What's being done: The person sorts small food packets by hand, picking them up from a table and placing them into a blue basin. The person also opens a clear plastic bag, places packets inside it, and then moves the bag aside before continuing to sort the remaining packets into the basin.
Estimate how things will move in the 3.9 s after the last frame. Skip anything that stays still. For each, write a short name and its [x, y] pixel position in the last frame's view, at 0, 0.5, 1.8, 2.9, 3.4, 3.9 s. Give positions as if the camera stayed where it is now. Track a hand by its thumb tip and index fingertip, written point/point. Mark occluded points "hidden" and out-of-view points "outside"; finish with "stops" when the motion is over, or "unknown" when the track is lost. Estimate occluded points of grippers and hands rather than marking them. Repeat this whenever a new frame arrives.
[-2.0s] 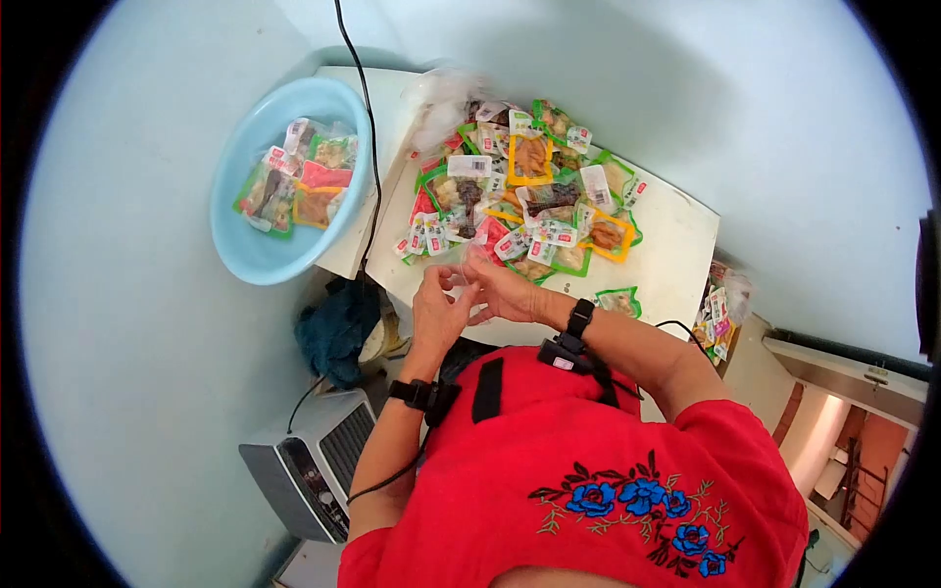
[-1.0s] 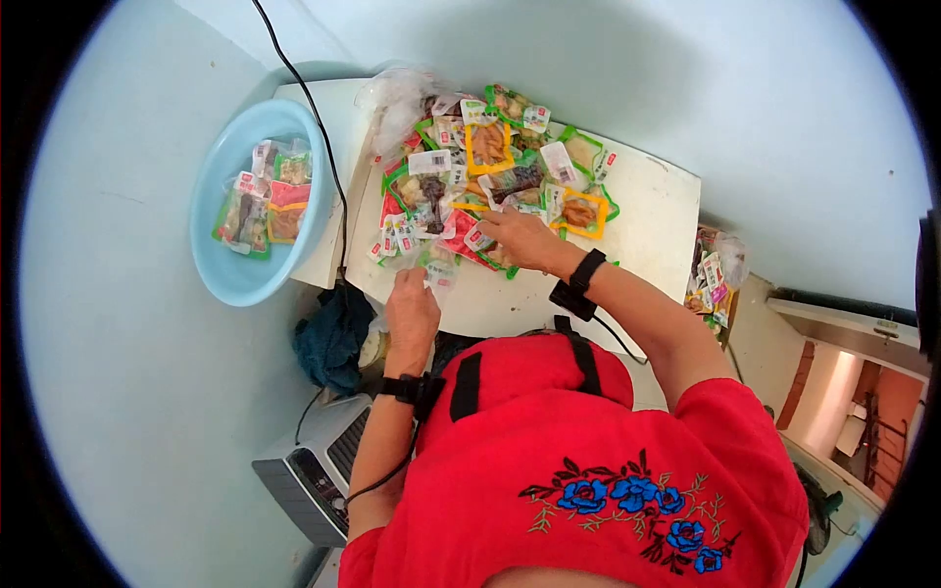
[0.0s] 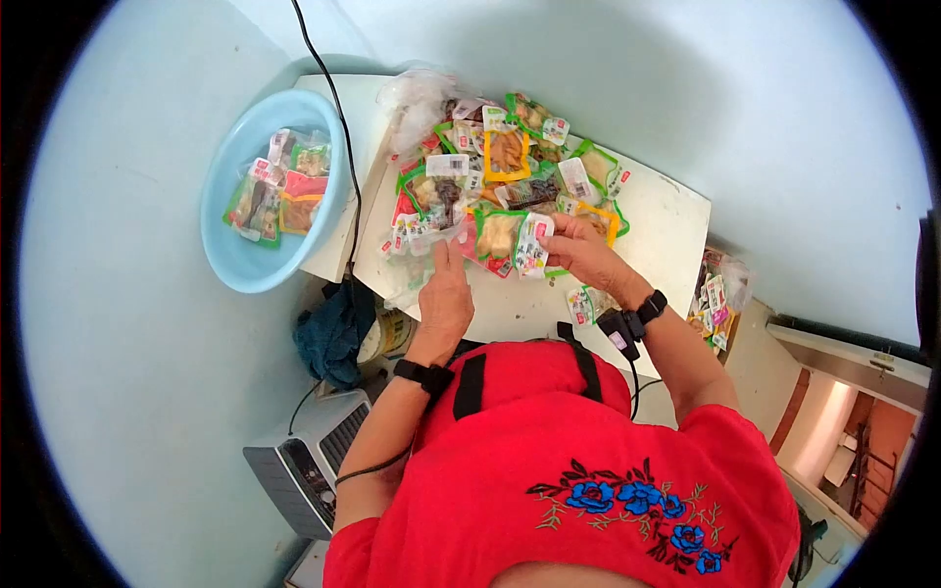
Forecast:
clear zip bag: [426, 247] [427, 253] [410, 267] [417, 266] stops
green packet of pale food: [515, 240] [483, 256] [394, 278] stops
green packet of tan snacks: [423, 191] [423, 191] [423, 191] [438, 206] [462, 168] [514, 255]
clear packet of dark snack: [528, 193] [528, 193] [528, 193] [528, 193] [528, 193] [548, 213]
left hand: [457, 285]/[454, 242] [464, 288]/[466, 237] [443, 298]/[440, 243] [454, 298]/[457, 249] [446, 293]/[450, 243] [446, 292]/[446, 243]
right hand: [540, 236]/[529, 233] [502, 250]/[490, 242] [458, 271]/[450, 275] [443, 194]/[447, 180] [466, 157]/[452, 150] [541, 224]/[540, 200]

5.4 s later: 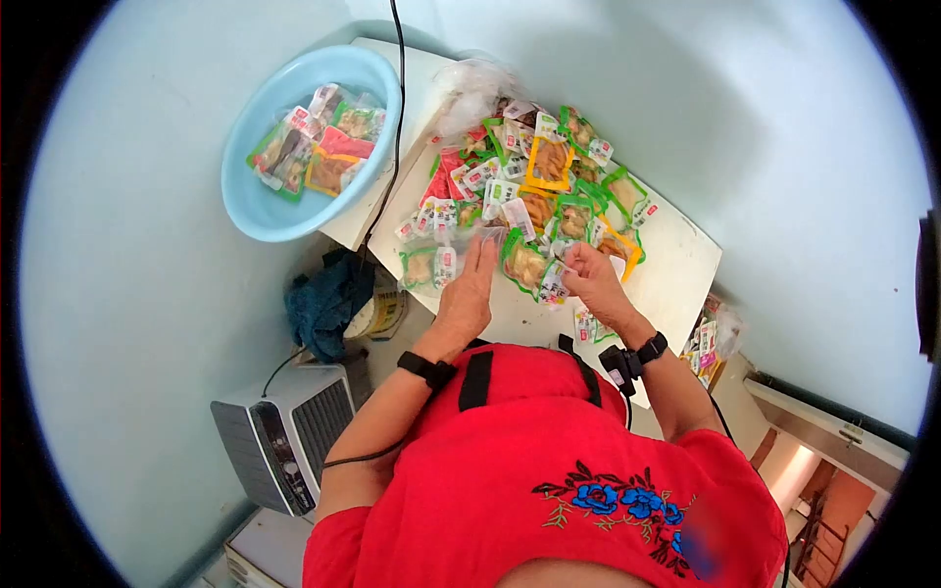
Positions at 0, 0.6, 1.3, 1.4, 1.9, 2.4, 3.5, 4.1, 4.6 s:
green packet of tan snacks: [534, 270] [509, 272] [433, 243] [435, 244] [433, 250] [435, 242] [434, 246] [430, 244] [428, 239]
clear packet of dark meat: [501, 228] [501, 228] [501, 228] [501, 228] [501, 228] [501, 228] [513, 234] [520, 263] [451, 263]
left hand: [476, 296]/[487, 241] [474, 292]/[482, 235] [468, 291]/[483, 237] [470, 290]/[484, 238] [470, 288]/[484, 238] [468, 287]/[480, 235] [465, 285]/[477, 231] stops
right hand: [564, 276]/[566, 271] [531, 272]/[512, 257] [454, 255]/[449, 233] [457, 255]/[452, 235] [458, 261]/[456, 253] [456, 259]/[460, 260] [530, 230]/[532, 221] [551, 269]/[540, 254] [481, 266]/[469, 253]

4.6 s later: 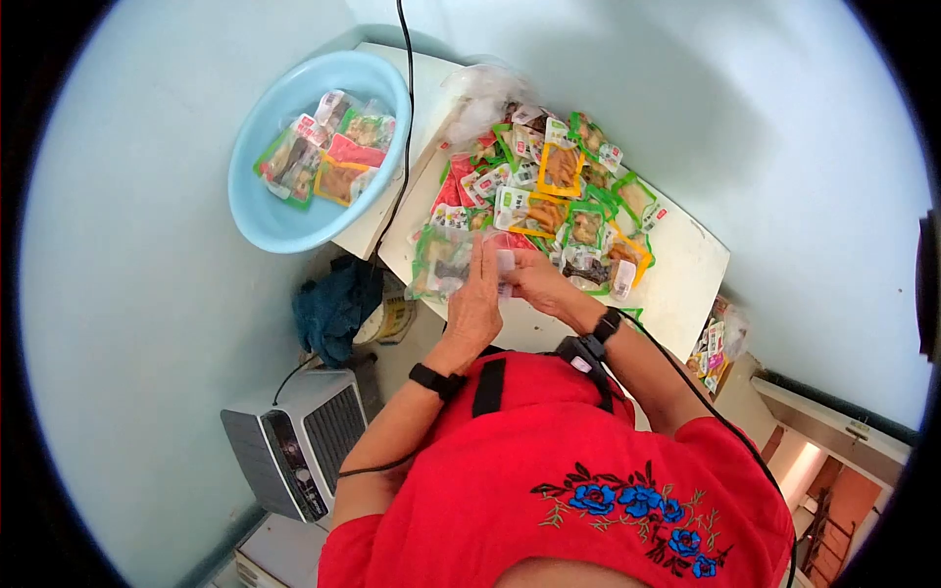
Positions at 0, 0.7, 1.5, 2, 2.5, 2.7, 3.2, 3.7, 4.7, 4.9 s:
clear zip bag: [456, 265] [460, 263] [471, 264] [481, 263] [475, 264] [475, 264] [476, 262] [461, 271] [454, 272] [453, 271]
clear packet of dark meat: [465, 272] [453, 275] hidden hidden hidden hidden hidden [454, 289] [433, 290] [430, 295]
green packet with white chicken piece: [638, 201] [638, 201] [638, 201] [638, 201] [638, 201] [638, 201] [641, 201] [644, 198] [472, 267] [449, 262]
green packet of brown snacks: [585, 231] [585, 231] [585, 231] [585, 231] [583, 230] [584, 231] [582, 250] stops
left hand: [485, 300]/[485, 241] [489, 296]/[490, 237] [491, 301]/[498, 242] [496, 300]/[508, 244] [492, 297]/[507, 246] [494, 297]/[508, 245] [494, 294]/[510, 242] [493, 302]/[501, 245] [492, 300]/[495, 244] [491, 298]/[494, 242]
right hand: [494, 274]/[482, 262] [472, 283]/[466, 272] [540, 256]/[541, 247] [647, 255]/[648, 248] [583, 251]/[601, 247] [589, 255]/[604, 253] [653, 212]/[669, 216] [663, 201]/[662, 210] [497, 261]/[486, 263] [478, 244]/[476, 249]

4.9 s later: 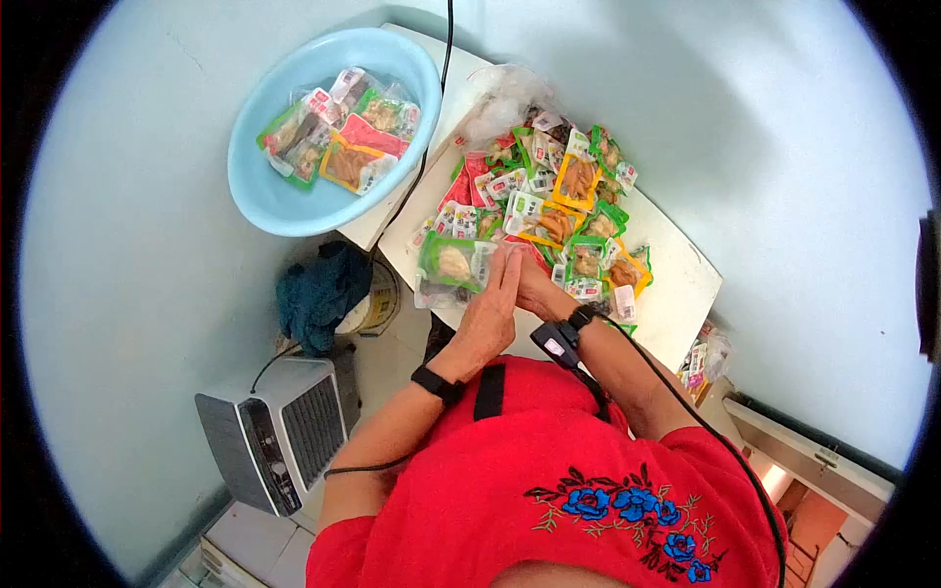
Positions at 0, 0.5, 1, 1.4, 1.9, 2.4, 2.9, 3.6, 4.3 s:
clear zip bag: [465, 273] [466, 273] [487, 274] [495, 281] [497, 279] [518, 286] [509, 279] [502, 288] [495, 286]
left hand: [502, 305]/[513, 249] [503, 304]/[524, 253] [509, 265]/[515, 235] [536, 257]/[530, 248] [527, 244]/[522, 243] [461, 241]/[465, 243] [472, 234]/[475, 233] [504, 277]/[501, 265] [477, 267]/[471, 258]
right hand: [491, 248]/[488, 253] [485, 257]/[480, 262] [529, 280]/[515, 274] [521, 338]/[511, 310] [515, 340]/[517, 331] [576, 321]/[577, 318] [580, 297]/[577, 288] [553, 297]/[553, 291] [541, 304]/[544, 301]

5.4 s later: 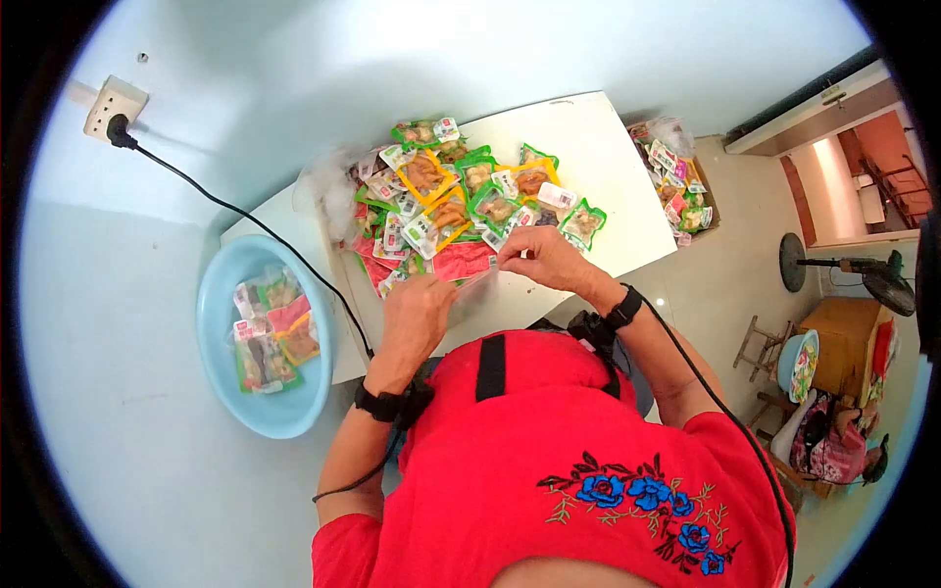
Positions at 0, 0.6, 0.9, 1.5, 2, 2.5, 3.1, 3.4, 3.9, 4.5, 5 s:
clear zip bag: [468, 298] [443, 267] [424, 279] [449, 310] [394, 287] [275, 364] [288, 362] stops
clear packet of dark meat: hidden hidden [474, 292] [503, 278] [447, 257] [294, 347] [305, 348] [304, 349] [309, 347] [303, 349] [297, 351]
green packet with white chicken piece: hidden hidden [399, 339] [426, 337] [372, 302] [260, 381] [278, 377] [266, 368] hidden hidden [282, 373]
clear zip bag: hidden hidden hidden hidden hidden hidden hidden hidden [335, 210] [359, 186] [423, 217]
left hand: [451, 298]/[449, 293] [389, 267]/[388, 259] [362, 234]/[358, 234] [438, 298]/[459, 292] [378, 311]/[385, 273] [262, 381]/[264, 366] [276, 377]/[258, 367] [296, 370]/[271, 358] [310, 361]/[283, 344] [282, 323]/[270, 306] [404, 249]/[400, 250]
right hand: [504, 270]/[503, 263] [478, 284]/[452, 247] [489, 344]/[465, 314] [482, 318]/[461, 231] [423, 272]/[418, 242] [497, 200]/[494, 196] [529, 205]/[530, 200] [410, 204]/[411, 202] [337, 217]/[341, 213] [382, 152]/[376, 118] [467, 211]/[457, 186]

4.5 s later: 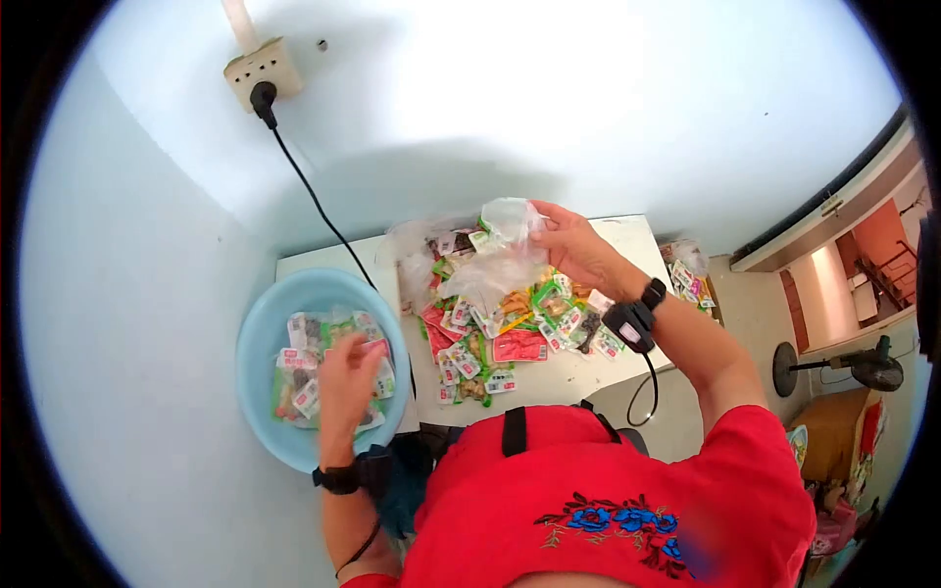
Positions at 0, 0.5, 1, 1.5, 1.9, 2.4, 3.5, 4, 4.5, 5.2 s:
clear zip bag: [497, 257] [549, 293] [553, 273] [563, 280] [557, 297] [527, 290] [523, 335] [519, 347] [500, 368] [500, 360]
left hand: [381, 357]/[366, 339] [526, 316]/[515, 317] [492, 301]/[505, 304] [511, 324]/[520, 312] [515, 321]/[523, 313] [486, 315]/[498, 302] [512, 355]/[503, 340] [514, 371]/[514, 343] [488, 395]/[482, 359] [506, 383]/[498, 355]
right hand: [531, 236]/[518, 207] [588, 295]/[583, 275] [617, 271]/[613, 260] [615, 265]/[610, 261] [623, 254]/[612, 250] [598, 306]/[593, 302] [539, 310]/[527, 309] [529, 332]/[517, 325] [555, 322]/[553, 298] [569, 317]/[565, 295]

